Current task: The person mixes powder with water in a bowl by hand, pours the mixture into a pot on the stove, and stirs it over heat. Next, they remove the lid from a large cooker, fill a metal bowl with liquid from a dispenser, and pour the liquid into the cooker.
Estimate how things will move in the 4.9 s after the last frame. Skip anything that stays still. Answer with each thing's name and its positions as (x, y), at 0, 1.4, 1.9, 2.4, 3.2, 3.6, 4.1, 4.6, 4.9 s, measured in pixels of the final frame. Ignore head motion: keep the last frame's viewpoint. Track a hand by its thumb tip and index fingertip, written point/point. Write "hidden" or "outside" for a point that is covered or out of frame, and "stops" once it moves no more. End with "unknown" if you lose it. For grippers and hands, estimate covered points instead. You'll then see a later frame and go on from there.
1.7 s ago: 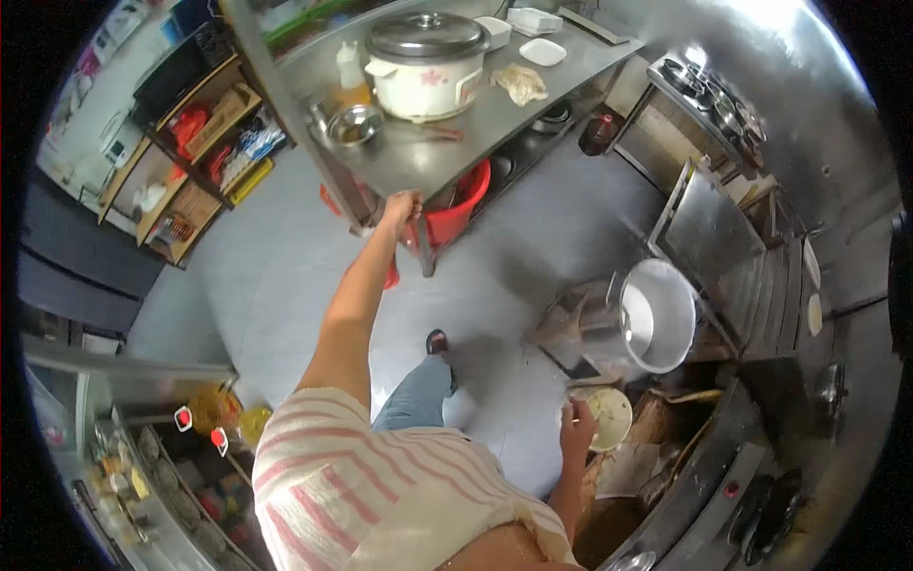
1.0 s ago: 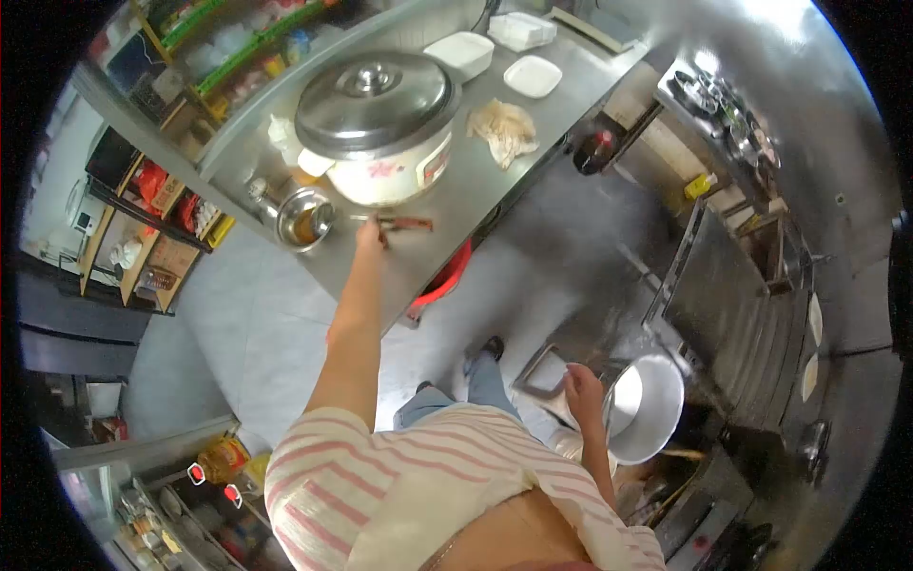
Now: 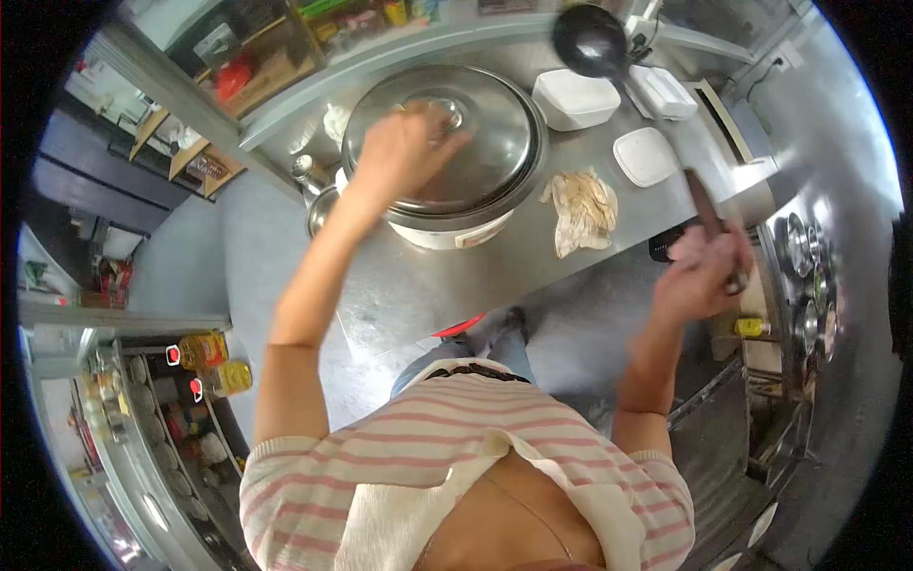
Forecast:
black ladle with wooden handle: (659, 128) (558, 98) (643, 93) (698, 157) (748, 241) (693, 144) (540, 113) (530, 123) (536, 119)
round steel cooker lid: (442, 138) (304, 351) (330, 324) (451, 257) (594, 186) (577, 191) stops
left hand: (462, 136)/(451, 115) (286, 350)/(267, 346) (309, 317)/(288, 304) unknown
right hand: (711, 241)/(717, 226) (620, 110)/(615, 106) (709, 139)/(709, 126) unknown

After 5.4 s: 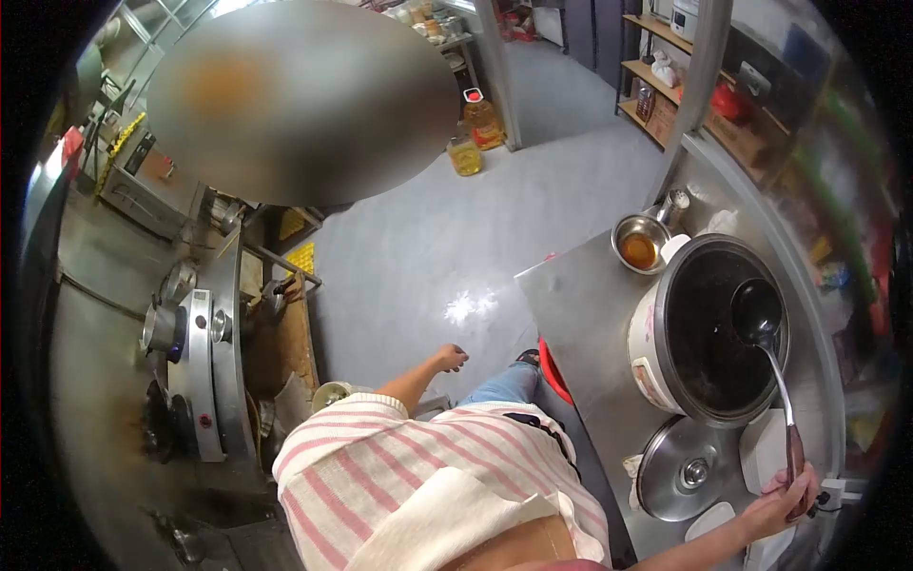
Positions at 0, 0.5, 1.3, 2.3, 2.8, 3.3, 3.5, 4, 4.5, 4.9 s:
black ladle with wooden handle: (780, 383) (808, 417) outside (801, 485) (799, 488) (795, 493) (795, 492) (793, 494) (711, 332) (641, 283)
left hand: (467, 357)/(465, 359) (487, 360)/(485, 362) (500, 358)/(498, 359) (501, 361)/(500, 362) (501, 359)/(499, 361) (499, 360)/(496, 361) (499, 361)/(497, 362) (489, 306)/(491, 311) (585, 237)/(588, 242) (619, 247)/(620, 234)

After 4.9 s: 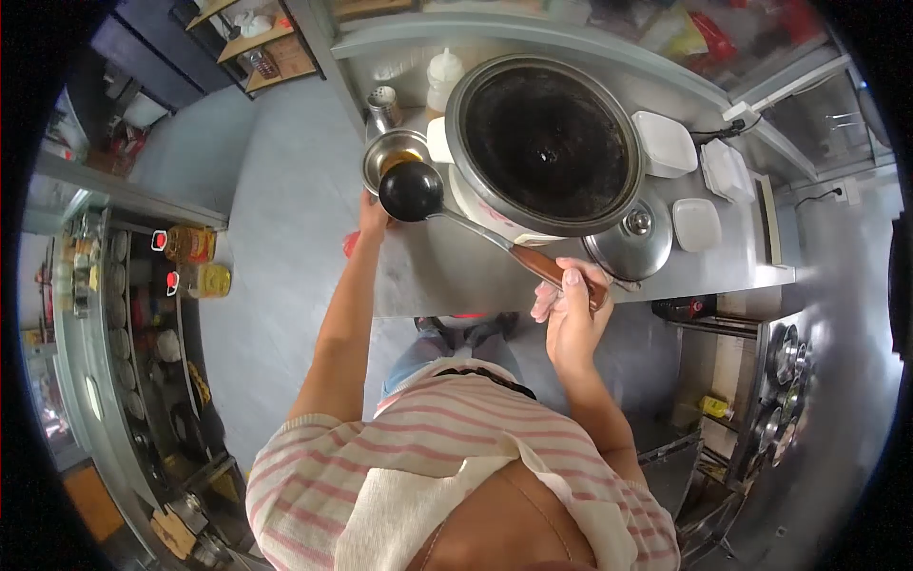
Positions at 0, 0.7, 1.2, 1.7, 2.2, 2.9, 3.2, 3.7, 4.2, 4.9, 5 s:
black ladle with wooden handle: (485, 233) (349, 287) (160, 412) (113, 415) (114, 488) hidden hidden hidden hidden hidden hidden
small steel bowl: (394, 160) (309, 280) (184, 434) (164, 506) (159, 556) outside stops
left hand: (389, 191)/(374, 181) (319, 306)/(303, 293) (210, 438)/(203, 435) (186, 507)/(183, 507) (174, 559)/(175, 560) outside stops
right hand: (572, 271)/(562, 264) (395, 284)/(394, 275) (149, 382)/(154, 378) (90, 394)/(95, 392) (107, 496)/(106, 491) unknown

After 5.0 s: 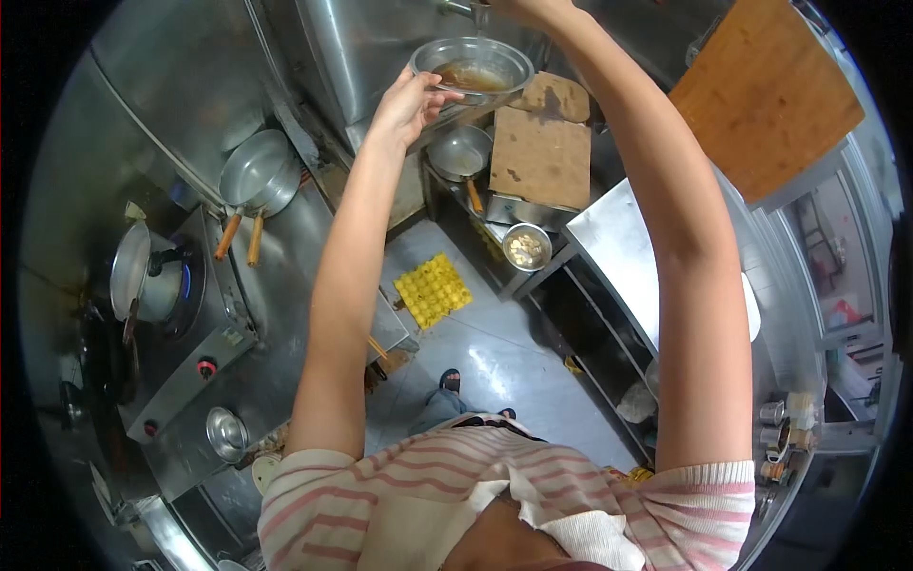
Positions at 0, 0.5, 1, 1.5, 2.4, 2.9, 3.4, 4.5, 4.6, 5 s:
black ladle with wooden handle: hidden hidden hidden hidden hidden hidden (591, 97) outside outside outside
small steel bowl: (472, 71) (468, 76) (468, 78) (469, 81) (472, 80) (470, 82) (477, 88) (679, 562) outside outside
left hand: (437, 77)/(435, 66) (431, 83)/(433, 75) (436, 84)/(433, 71) (438, 85)/(434, 75) (438, 86)/(433, 67) (439, 89)/(433, 69) (442, 96)/(438, 72) (670, 555)/(688, 538) outside outside
right hand: outside outside outside outside outside outside (553, 8)/(563, 11) outside outside outside

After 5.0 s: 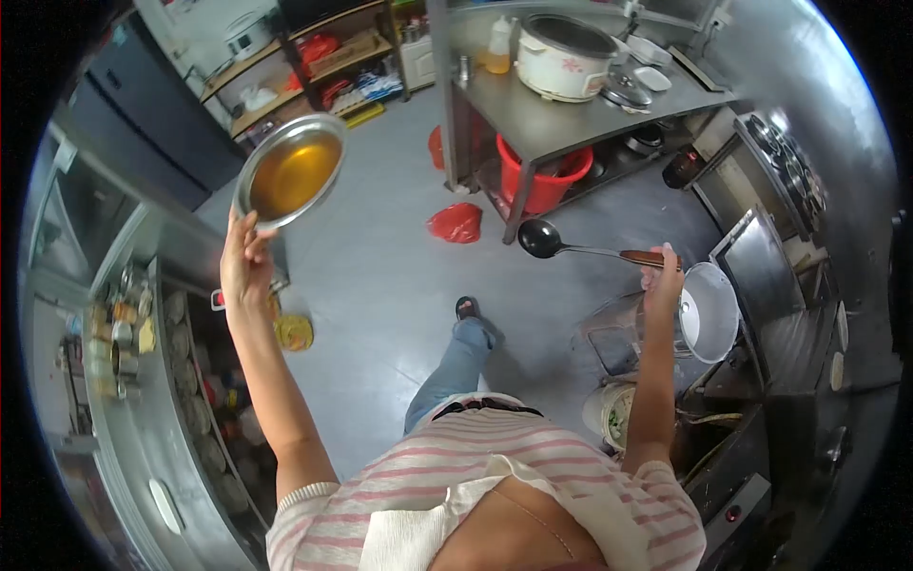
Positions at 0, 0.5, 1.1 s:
black ladle with wooden handle: (592, 250) (667, 189) (695, 136)
small steel bowl: (291, 171) (510, 4) (554, 10)
left hand: (250, 216)/(244, 198) (474, 3)/(473, 0) (537, 1)/outside
right hand: (667, 245)/(655, 253) (723, 214)/(712, 214) (740, 152)/(732, 152)

